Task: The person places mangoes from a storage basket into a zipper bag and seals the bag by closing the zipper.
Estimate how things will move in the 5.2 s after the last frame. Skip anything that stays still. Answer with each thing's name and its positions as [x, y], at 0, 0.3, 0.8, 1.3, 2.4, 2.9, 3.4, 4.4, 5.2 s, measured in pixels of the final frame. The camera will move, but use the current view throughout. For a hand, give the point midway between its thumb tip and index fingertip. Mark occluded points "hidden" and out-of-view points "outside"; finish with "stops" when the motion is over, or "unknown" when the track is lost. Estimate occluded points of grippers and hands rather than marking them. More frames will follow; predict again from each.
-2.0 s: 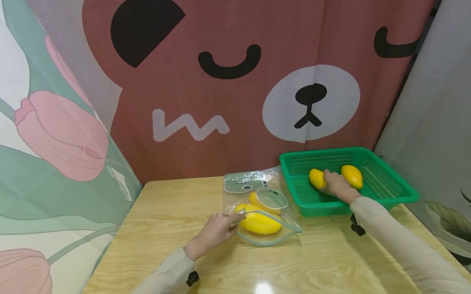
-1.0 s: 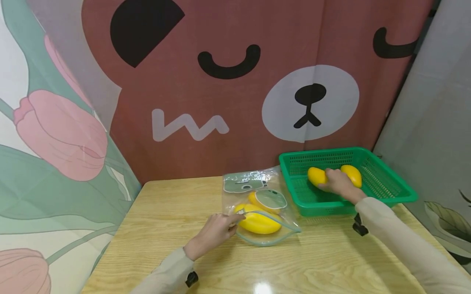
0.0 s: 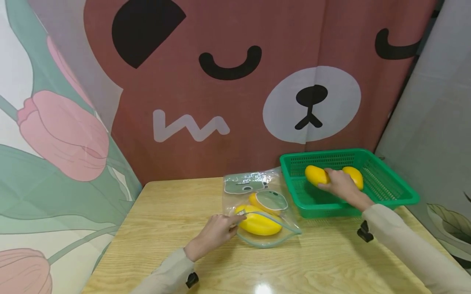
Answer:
yellow mango: [318, 176] [317, 175] [317, 175] [317, 175] [311, 180] [307, 183] [304, 186] [296, 194] [290, 200]
right hand: [323, 178] [323, 177] [324, 177] [324, 176] [318, 181] [315, 184] [312, 188] [304, 195] [298, 201]

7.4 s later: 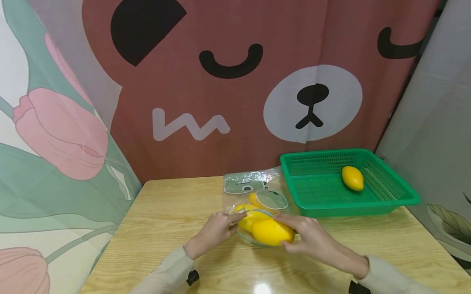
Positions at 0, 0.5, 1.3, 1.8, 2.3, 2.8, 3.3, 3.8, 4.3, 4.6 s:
yellow mango: [273, 232] [270, 236] [266, 238] [263, 237] [261, 234] [262, 234] [260, 233] [259, 231] [258, 228] [257, 227]
right hand: [280, 230] [277, 236] [271, 239] [268, 238] [265, 237] [266, 237] [265, 238] [265, 236] [265, 233] [266, 232]

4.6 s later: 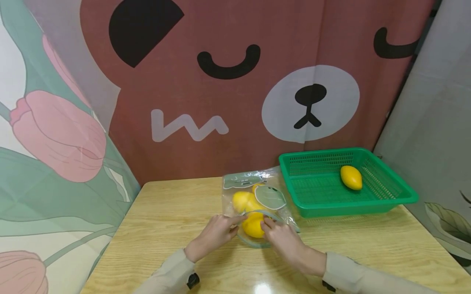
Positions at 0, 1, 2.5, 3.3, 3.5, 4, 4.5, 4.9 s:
right hand: [265, 232] [271, 228] [271, 227] [280, 219] [282, 216] [289, 209] [294, 202] [302, 195]

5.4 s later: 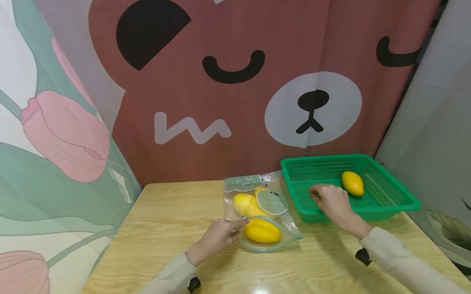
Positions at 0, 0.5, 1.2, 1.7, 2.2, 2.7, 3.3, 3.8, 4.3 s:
right hand: [312, 195] [322, 191] [333, 187] [336, 185] [339, 183] [346, 184] [352, 184] [355, 185] [357, 184]

